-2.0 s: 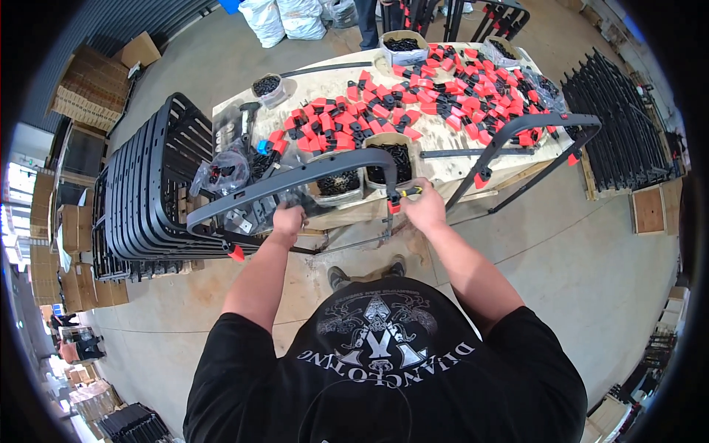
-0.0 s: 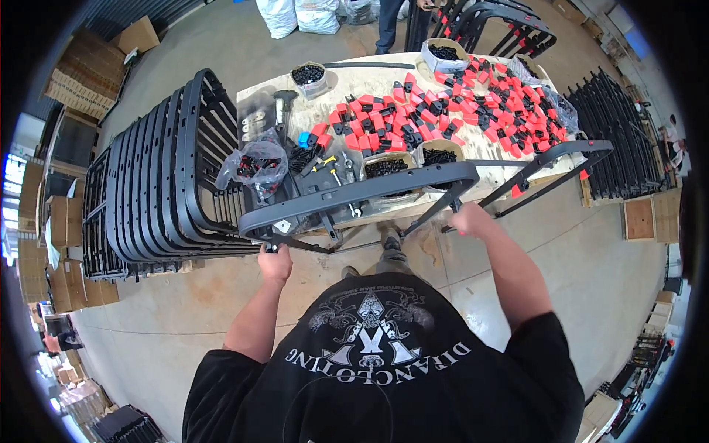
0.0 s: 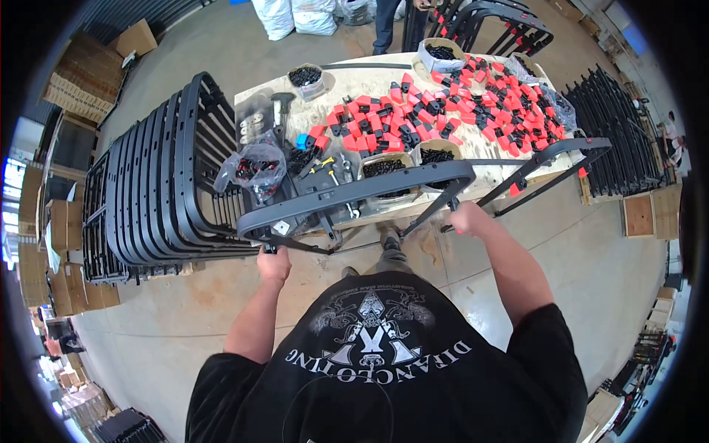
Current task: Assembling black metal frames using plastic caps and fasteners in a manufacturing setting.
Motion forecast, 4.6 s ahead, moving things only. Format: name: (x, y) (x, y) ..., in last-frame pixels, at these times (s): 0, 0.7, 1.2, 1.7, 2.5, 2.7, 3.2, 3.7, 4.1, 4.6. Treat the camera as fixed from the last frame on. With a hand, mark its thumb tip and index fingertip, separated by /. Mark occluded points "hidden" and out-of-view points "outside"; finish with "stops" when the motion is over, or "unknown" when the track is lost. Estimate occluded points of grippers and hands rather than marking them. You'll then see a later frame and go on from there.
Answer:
black U-shaped metal frame with red clips: (354, 190) (357, 195) (363, 200) (356, 206) (357, 201) (356, 200) (357, 190) (354, 185) (358, 181) (362, 178)
yellow and black T-handle wrench: (327, 166) (327, 166) (327, 166) (327, 166) (327, 166) (327, 166) (327, 166) (327, 166) (327, 166) (350, 215)
metal locking pliers: (347, 172) (347, 172) (347, 172) (347, 172) (347, 172) (347, 172) (347, 172) (347, 172) (342, 192) (349, 223)
left hand: (281, 243)/(277, 247) (278, 248)/(281, 253) (284, 243)/(287, 256) (273, 245)/(277, 260) (292, 258)/(277, 245) (293, 249)/(281, 239) (292, 246)/(280, 238) (344, 240)/(335, 234) (353, 191)/(340, 186) (347, 234)/(343, 223)
right hand: (445, 215)/(457, 221) (456, 203)/(452, 211) (461, 200)/(460, 207) (453, 203)/(453, 210) (450, 207)/(455, 213) (449, 208)/(454, 212) (447, 212)/(459, 206) (445, 205)/(456, 197) (452, 200)/(459, 202) (404, 240)/(405, 241)

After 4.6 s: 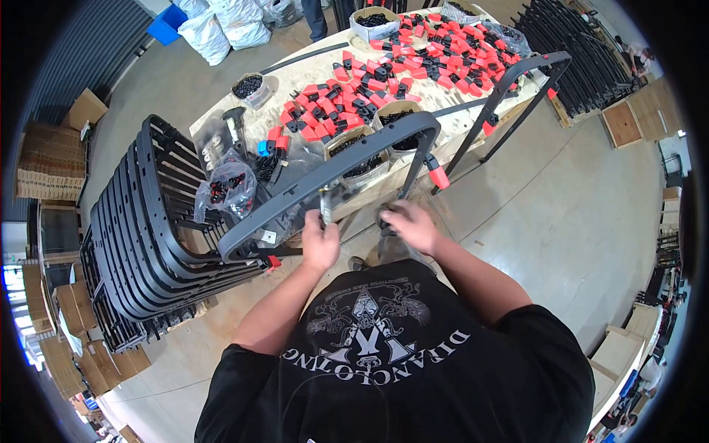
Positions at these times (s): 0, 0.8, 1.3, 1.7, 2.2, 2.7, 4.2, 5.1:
black U-shaped metal frame with red clips: (327, 173) (327, 173) (327, 173) (327, 173) (327, 173) (327, 173) (318, 171) (309, 169)
yellow and black T-handle wrench: (325, 204) (339, 201) (456, 138) (473, 130) (436, 150) (431, 153) (435, 150) (448, 147)
metal locking pliers: (327, 213) (352, 212) (436, 183) (413, 191) (402, 194) (411, 183) (422, 180) (412, 182)
left hand: (330, 223)/(323, 215) (347, 213)/(347, 203) (444, 201)/(428, 178) (413, 209)/(409, 210) (395, 189)/(391, 184) (418, 185)/(397, 175) (431, 182)/(401, 174) (420, 197)/(402, 184)
right hand: (387, 211)/(390, 211) (358, 220)/(358, 209) (440, 151)/(438, 154) (469, 128)/(465, 134) (437, 140)/(432, 150) (433, 143)/(428, 155) (430, 147)/(425, 162) (441, 145)/(442, 165)

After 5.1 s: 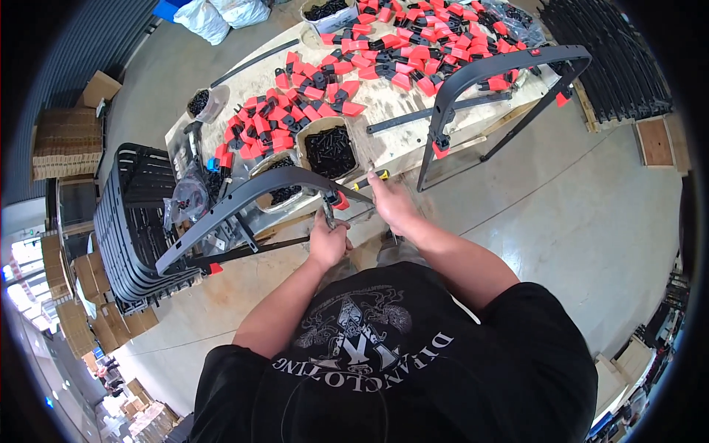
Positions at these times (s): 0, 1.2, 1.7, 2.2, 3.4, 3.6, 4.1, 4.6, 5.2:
black U-shaped metal frame with red clips: (237, 199) (237, 199) (237, 199) (237, 199) (237, 199) (237, 199) (186, 241) (199, 230) (236, 201)
yellow and black T-handle wrench: (373, 179) (360, 182) (358, 183) (359, 185) (337, 191) (349, 189) (282, 265) (288, 250) (240, 196)
metal locking pliers: (329, 217) (341, 231) (335, 222) (351, 215) (240, 218) (246, 218) (167, 283) (167, 283) hidden
left hand: (341, 230)/(331, 210) (358, 248)/(342, 221) (356, 242)/(344, 225) (363, 223)/(354, 213) (256, 216)/(243, 206) (261, 222)/(248, 212) (159, 266)/(147, 259) (169, 251)/(170, 250) (169, 249)/(171, 251)
right hand: (372, 173)/(372, 196) (353, 182)/(361, 193) (353, 190)/(363, 194) (367, 233)/(391, 212) (341, 200)/(356, 173) (353, 186)/(374, 165) (297, 249)/(296, 239) (303, 240)/(309, 229) (344, 192)/(367, 172)

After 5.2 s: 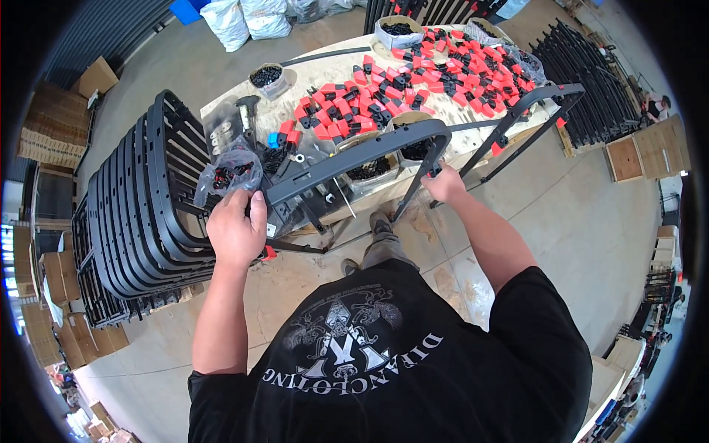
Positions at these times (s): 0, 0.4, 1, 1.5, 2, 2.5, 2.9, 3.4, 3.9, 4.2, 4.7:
black U-shaped metal frame with red clips: (341, 162) (346, 164) (348, 165) (356, 175) (354, 161) (311, 179) stops
small black latch with red button: hidden hidden hidden hidden hidden hidden hidden hidden hidden (236, 170) (243, 186)
left hand: (257, 195)/(251, 203) (258, 195)/(251, 203) (257, 197)/(250, 204) (254, 206)/(250, 212) (255, 201)/(250, 207) (203, 190)/(208, 192) (233, 179)/(236, 179) (236, 177)/(234, 171) (237, 189)/(236, 185) (239, 182)/(233, 175) (249, 190)/(245, 160)
right hand: (424, 177)/(438, 164) (424, 174)/(435, 168) (424, 183)/(435, 178) (421, 176)/(432, 166) (452, 144)/(466, 128) (296, 125)/(301, 120) (303, 136)/(309, 133) (301, 141)/(308, 137) (301, 143)/(310, 140) (303, 142)/(310, 139) (302, 137)/(310, 130)

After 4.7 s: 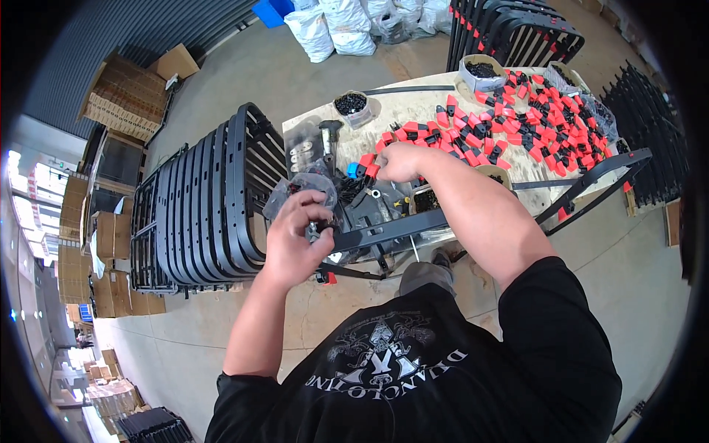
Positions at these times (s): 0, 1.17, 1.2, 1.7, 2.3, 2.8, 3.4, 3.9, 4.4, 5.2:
small black latch with red button: (319, 227) (369, 230) (369, 230) (369, 229) (360, 224) (369, 229) (369, 229) (370, 230) hidden hidden
left hand: (324, 231)/(324, 204) (372, 238)/(365, 230) (372, 238)/(365, 230) (369, 238)/(367, 226) (363, 239)/(359, 225) (369, 239)/(368, 227) (370, 238)/(369, 223) (366, 239)/(363, 233) (406, 222)/(412, 197) (435, 232)/(413, 220)

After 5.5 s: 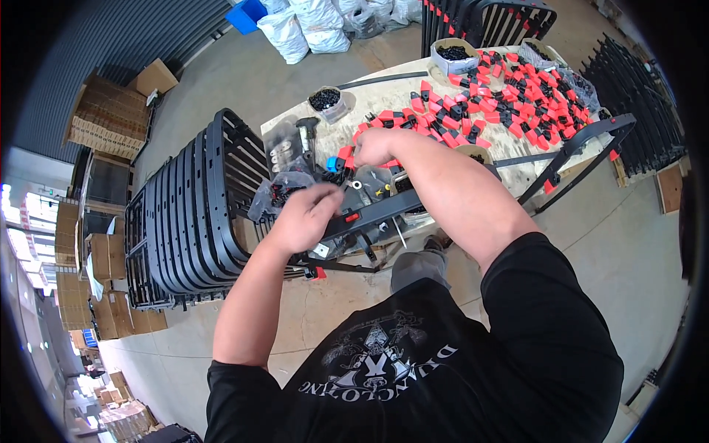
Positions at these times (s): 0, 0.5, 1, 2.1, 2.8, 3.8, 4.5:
black U-shaped metal frame with red clips: (360, 216) (360, 216) (360, 216) (435, 250) (609, 181) (610, 150) (617, 163)
small black latch with red button: (351, 218) (350, 219) (354, 215) (395, 261) (609, 187) (611, 152) (624, 165)
left hand: (345, 197)/(346, 194) (351, 216)/(349, 215) (308, 216)/(301, 221) (333, 248)/(327, 271) (598, 191)/(587, 208) (606, 158)/(595, 167) (617, 171)/(605, 181)
right hand: (358, 167)/(364, 160) (358, 165)/(363, 157) (363, 160)/(371, 152) (555, 231)/(548, 232) (659, 204)/(652, 198) (585, 308)/(581, 310) (574, 320)/(571, 323)

